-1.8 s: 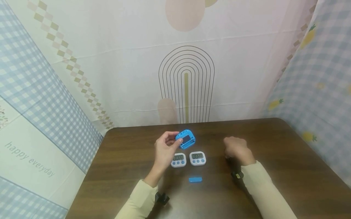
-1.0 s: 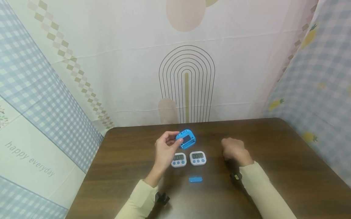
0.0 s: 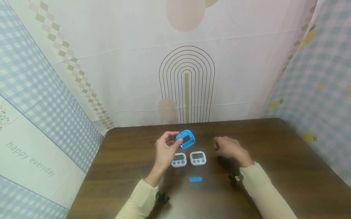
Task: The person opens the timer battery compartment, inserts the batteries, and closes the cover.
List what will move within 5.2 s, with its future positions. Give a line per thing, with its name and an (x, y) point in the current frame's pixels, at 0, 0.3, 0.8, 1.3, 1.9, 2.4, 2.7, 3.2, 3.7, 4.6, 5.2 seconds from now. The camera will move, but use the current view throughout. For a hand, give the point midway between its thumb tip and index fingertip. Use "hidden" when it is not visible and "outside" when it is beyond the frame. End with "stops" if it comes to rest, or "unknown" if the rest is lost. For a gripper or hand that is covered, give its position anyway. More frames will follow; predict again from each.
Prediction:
small black battery: hidden hidden (209, 150) (204, 146) (198, 143) (195, 142) (192, 142) (188, 145) (188, 145) (189, 145) (191, 146)
right hand: (217, 151) (214, 150) (209, 146) (205, 142) (202, 138) (200, 136) (198, 137) (191, 146) (188, 150) (189, 145) (190, 143)

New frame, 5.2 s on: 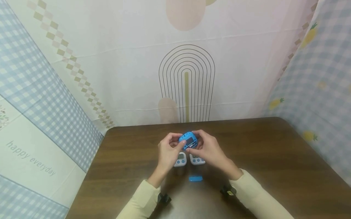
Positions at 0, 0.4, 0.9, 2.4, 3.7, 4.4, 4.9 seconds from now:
right hand: (190, 142) (190, 143) (191, 143) (190, 158) (196, 174) stops

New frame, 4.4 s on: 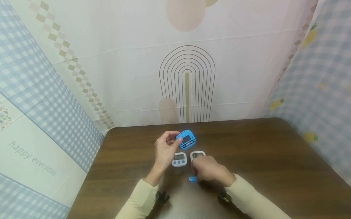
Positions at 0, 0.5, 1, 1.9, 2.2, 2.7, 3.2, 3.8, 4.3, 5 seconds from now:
blue battery cover: (194, 179) (194, 178) (191, 174) (186, 161) (187, 157) (187, 150) (188, 147) stops
right hand: (195, 177) (197, 177) (194, 175) (188, 162) (188, 158) (191, 151) (192, 147) (193, 142) stops

